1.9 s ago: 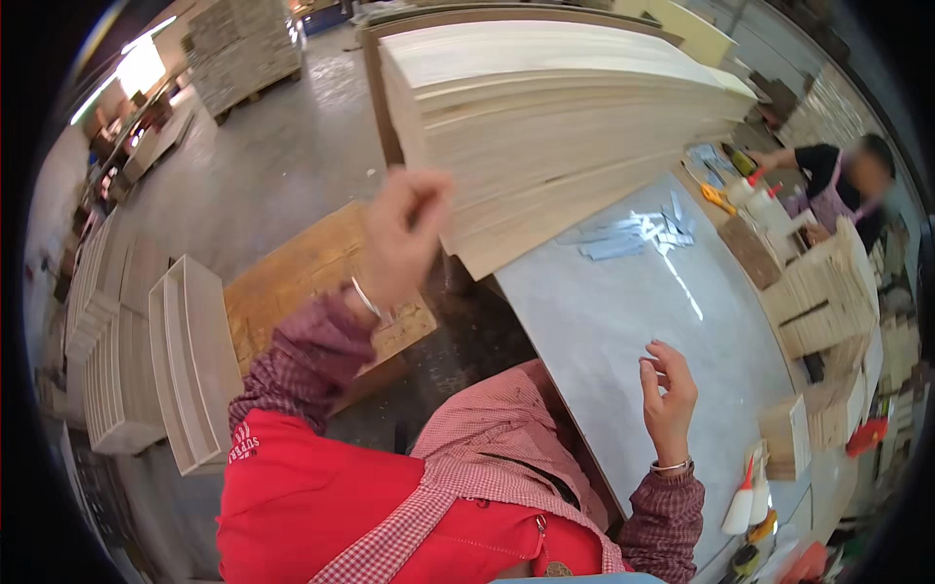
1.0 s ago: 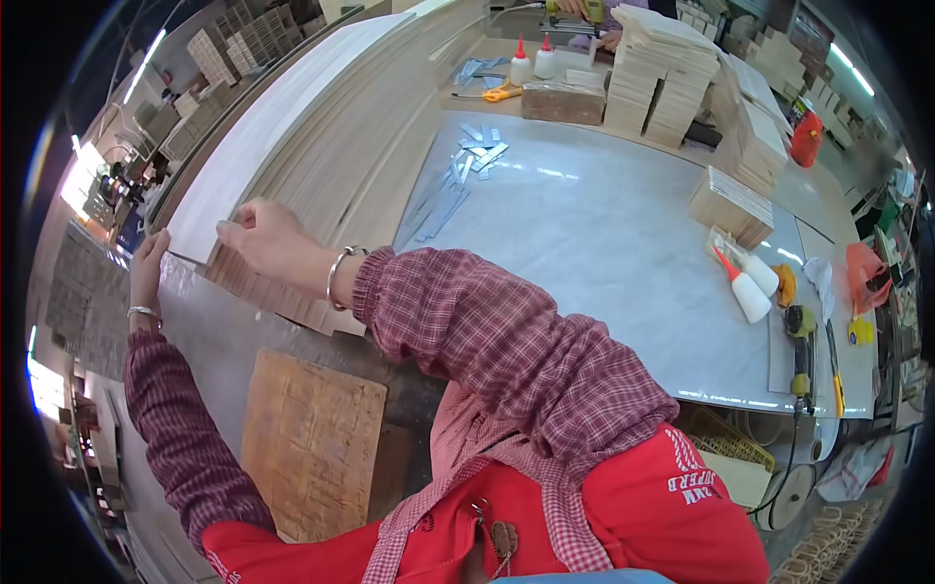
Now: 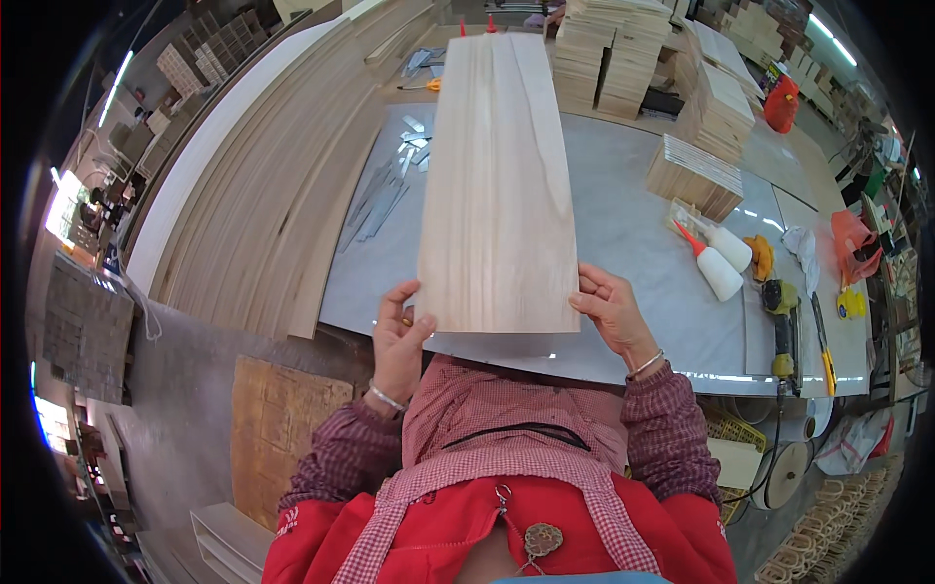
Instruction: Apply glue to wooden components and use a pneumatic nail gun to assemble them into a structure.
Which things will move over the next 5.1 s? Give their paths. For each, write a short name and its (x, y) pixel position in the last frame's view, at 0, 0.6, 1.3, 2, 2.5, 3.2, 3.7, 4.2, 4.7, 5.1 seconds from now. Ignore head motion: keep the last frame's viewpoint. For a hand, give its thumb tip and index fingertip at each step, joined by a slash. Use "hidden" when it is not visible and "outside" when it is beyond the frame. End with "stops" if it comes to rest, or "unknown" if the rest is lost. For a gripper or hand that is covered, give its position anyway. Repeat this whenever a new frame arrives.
long pale wooden board: (498, 175) (522, 163) stops
small wooden end panel: hidden hidden (693, 194) (693, 194) (693, 194) (693, 194) (696, 187) (695, 184) (686, 187) (657, 252)
left hand: (432, 322)/(416, 281) (482, 266)/(476, 232) (661, 187)/(642, 152) (661, 188)/(642, 166) (664, 200)/(646, 175) (669, 187)/(653, 156) (672, 179)/(659, 152) (663, 175)/(648, 171) (647, 171)/(634, 175) (608, 242)/(601, 232)
right hand: (575, 300)/(567, 264) (674, 264)/(675, 250) (721, 219)/(730, 208) (720, 218)/(727, 221) (725, 219)/(731, 229) (718, 211)/(726, 214) (719, 204)/(726, 211) (719, 198)/(732, 217) (726, 214)/(727, 216) (705, 284)/(703, 281)

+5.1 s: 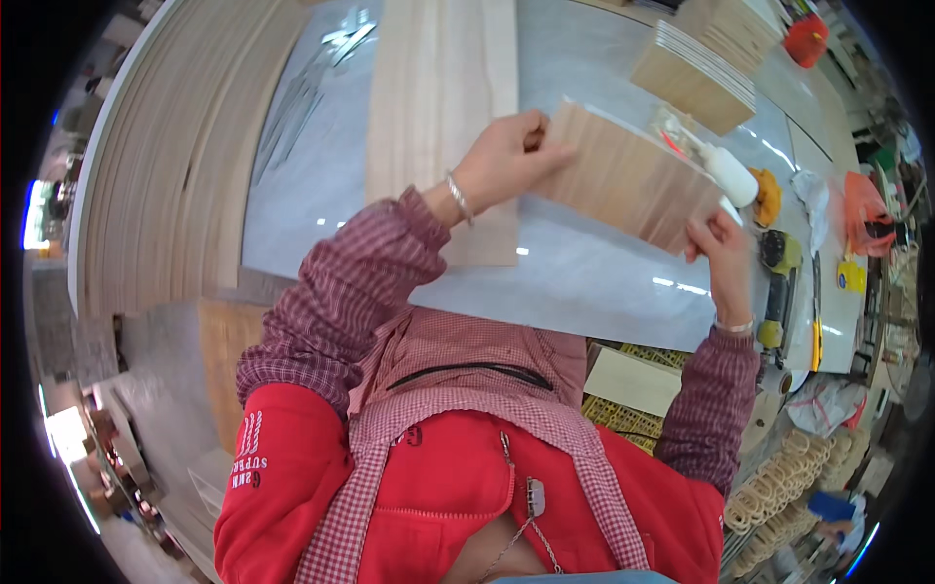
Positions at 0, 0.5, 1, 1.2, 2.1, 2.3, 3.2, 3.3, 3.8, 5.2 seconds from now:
long pale wooden board: (443, 88) (450, 158) (440, 157) (461, 160) (473, 167) (473, 167) (475, 185) (472, 183) (482, 188) (505, 147)
small wooden end panel: (628, 175) (635, 272) (539, 274) (479, 262) (472, 263) (472, 261) (473, 259) (470, 257) (479, 259) (510, 237)
left hand: (560, 156)/(553, 141) (391, 165)/(380, 150) (349, 123)/(365, 126) (355, 121)/(364, 124) (369, 135)/(374, 134) (370, 135)/(375, 133) (371, 155)/(371, 130) (367, 210)/(360, 167) (403, 245)/(396, 214) (410, 225)/(403, 196)
right hand: (692, 222)/(690, 217) (684, 321)/(684, 315) (614, 290)/(616, 282) (563, 266)/(563, 256) (555, 264)/(551, 248) (551, 262)/(551, 249) (578, 251)/(582, 221) (581, 245)/(583, 212) (591, 238)/(592, 214) (614, 227)/(623, 210)

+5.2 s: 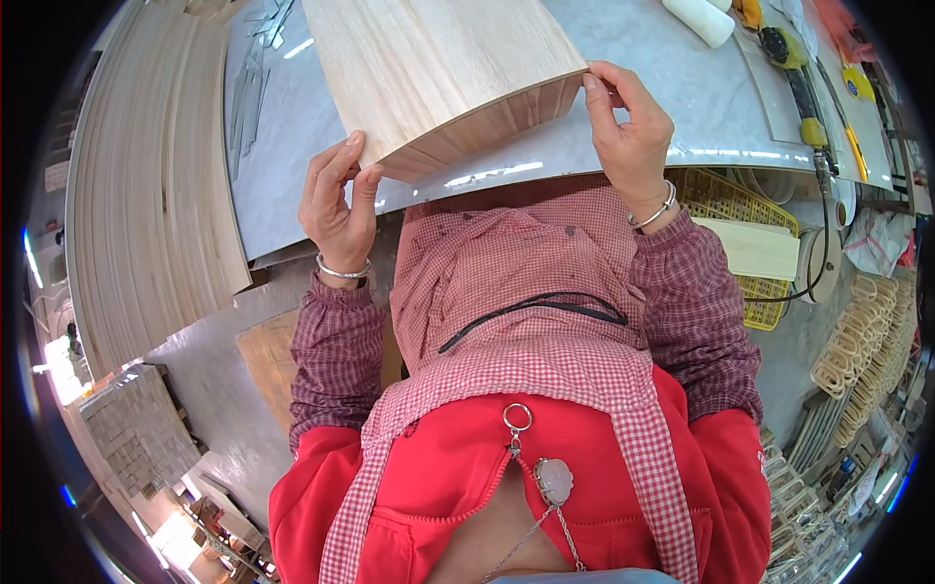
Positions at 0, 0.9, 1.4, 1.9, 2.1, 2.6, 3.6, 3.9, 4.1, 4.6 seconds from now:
long pale wooden board: (438, 51) (428, 56) (421, 45) (421, 41) (421, 38) (417, 35) (409, 60) (403, 55) (399, 52) (397, 31)
small wooden end panel: (479, 128) (467, 131) (462, 124) (464, 121) (463, 121) (460, 118) (481, 133) stops
left hand: (382, 165)/(362, 141) (367, 169)/(347, 145) (357, 169)/(337, 144) (352, 166)/(337, 142) (351, 165)/(337, 142) (347, 164)/(335, 139) (440, 129)/(449, 88) (435, 134)/(447, 94) (430, 140)/(441, 99) (422, 149)/(435, 103)
right hand: (586, 85)/(587, 65) (578, 87)/(576, 66) (568, 87)/(568, 66) (568, 84)/(570, 64) (564, 83)/(564, 62) (565, 87)/(559, 61) (554, 89)/(532, 69) (552, 93)/(531, 74) (550, 95)/(527, 79) (547, 100)/(519, 79)

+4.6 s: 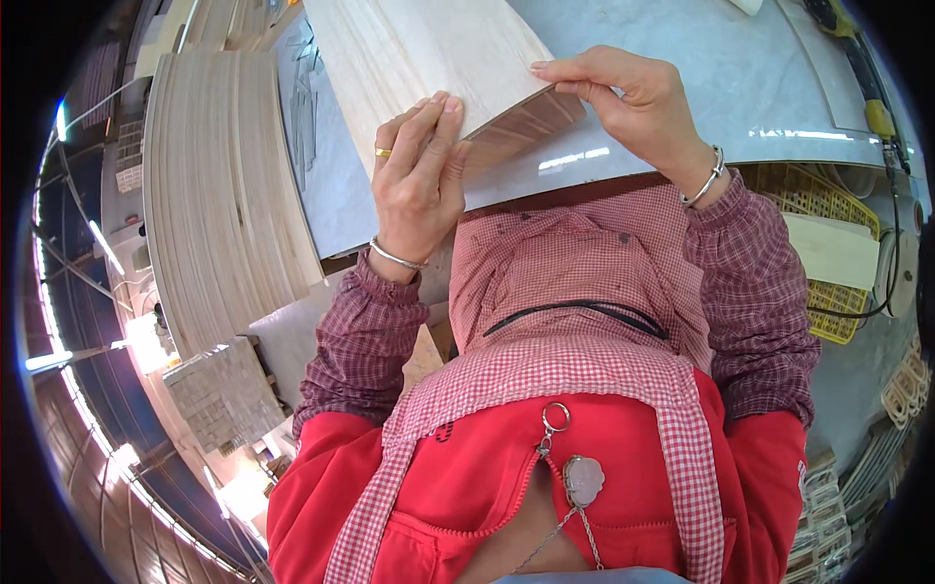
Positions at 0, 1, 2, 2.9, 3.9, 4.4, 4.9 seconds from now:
long pale wooden board: (416, 44) (421, 91) (425, 92) hidden (402, 49) (422, 78) (426, 78)
small wooden end panel: (514, 128) (488, 146) (504, 138) hidden (512, 112) stops
yellow pneumatic nail gun: hidden (831, 45) (707, 91) (492, 159) (600, 116) (472, 82) (475, 80)
left hand: (464, 144)/(466, 103) (451, 163)/(448, 126) (474, 134)/(465, 99) unknown
right hand: (575, 87)/(540, 71) (857, 119)/(874, 94) (793, 157)/(806, 165) (657, 167)/(691, 155) (722, 194)/(738, 206) (654, 120)/(690, 123) (648, 119)/(687, 118)

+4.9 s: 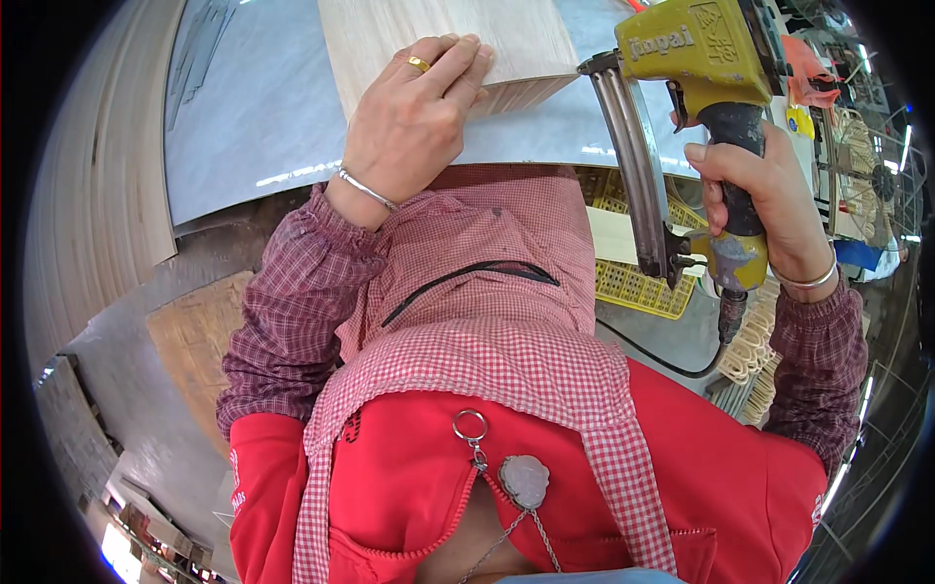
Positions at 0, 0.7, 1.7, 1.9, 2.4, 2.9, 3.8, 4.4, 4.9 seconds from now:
long pale wooden board: (446, 20) (460, 13) (480, 24) (486, 22) (501, 11) (492, 13) (481, 5) outside outside
small wooden end panel: (514, 95) (526, 91) (510, 96) (511, 94) (521, 92) (502, 101) (498, 96) (482, 96) (491, 95)
yellow pneumatic nail gun: (713, 99) (697, 88) (697, 92) (697, 82) (680, 69) (677, 84) (681, 77) (669, 68) (642, 59)
left hand: (469, 85)/(491, 50) (488, 75)/(506, 47) (456, 84)/(463, 55) (466, 77)/(468, 54) (490, 73)/(502, 41) (464, 81)/(452, 59) (445, 87)/(431, 90) (446, 45)/(445, 70) (478, 40)/(469, 64)
right hand: (698, 155)/(707, 161) (688, 158)/(698, 169) (688, 172)/(698, 178) (691, 165)/(703, 173) (682, 158)/(701, 172) (680, 172)/(688, 169) (683, 169)/(693, 159) (680, 166)/(682, 149) (661, 169)/(674, 175)

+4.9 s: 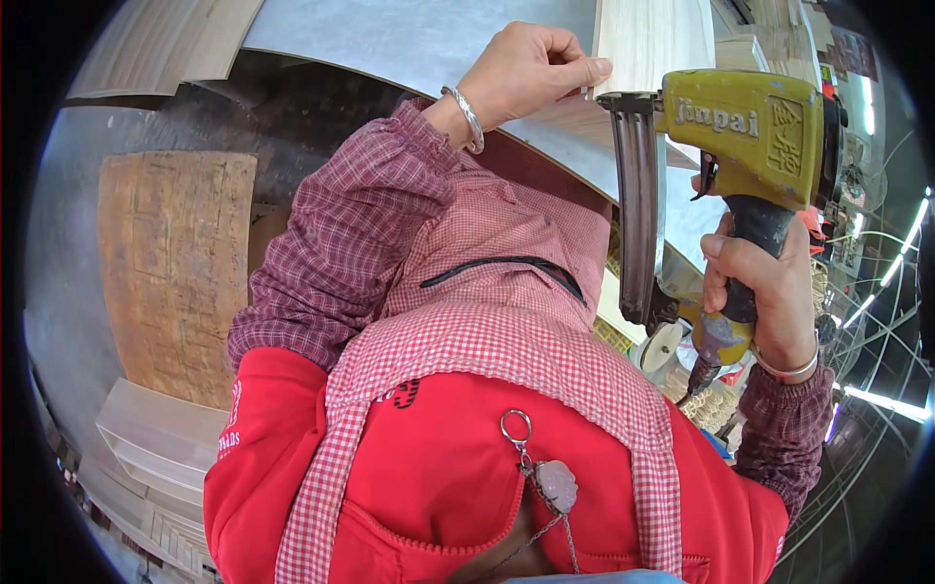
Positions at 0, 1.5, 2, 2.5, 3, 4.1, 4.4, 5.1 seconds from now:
long pale wooden board: (654, 35) (624, 67) outside outside outside outside outside hidden
small wooden end panel: (587, 121) (615, 141) (351, 43) (351, 43) (351, 43) (351, 43) (343, 45) (374, 513)
yellow pneumatic nail gun: (738, 172) (743, 217) (746, 220) (733, 252) (700, 217) (710, 205) stops
orange-yellow rag: hidden hidden hidden (755, 103) (715, 118) (718, 133) stops
left hand: (605, 74)/(582, 86) (595, 113)/(608, 54) (487, 83)/(489, 36) (690, 134)/(673, 101) (698, 117)/(712, 96) unknown
right hand: (713, 245)/(718, 253) (712, 253)/(715, 257) (715, 256)/(717, 256) (711, 269)/(725, 263) (684, 239)/(717, 228) (648, 221)/(683, 225) (584, 242)/(613, 241) (581, 243)/(605, 244)

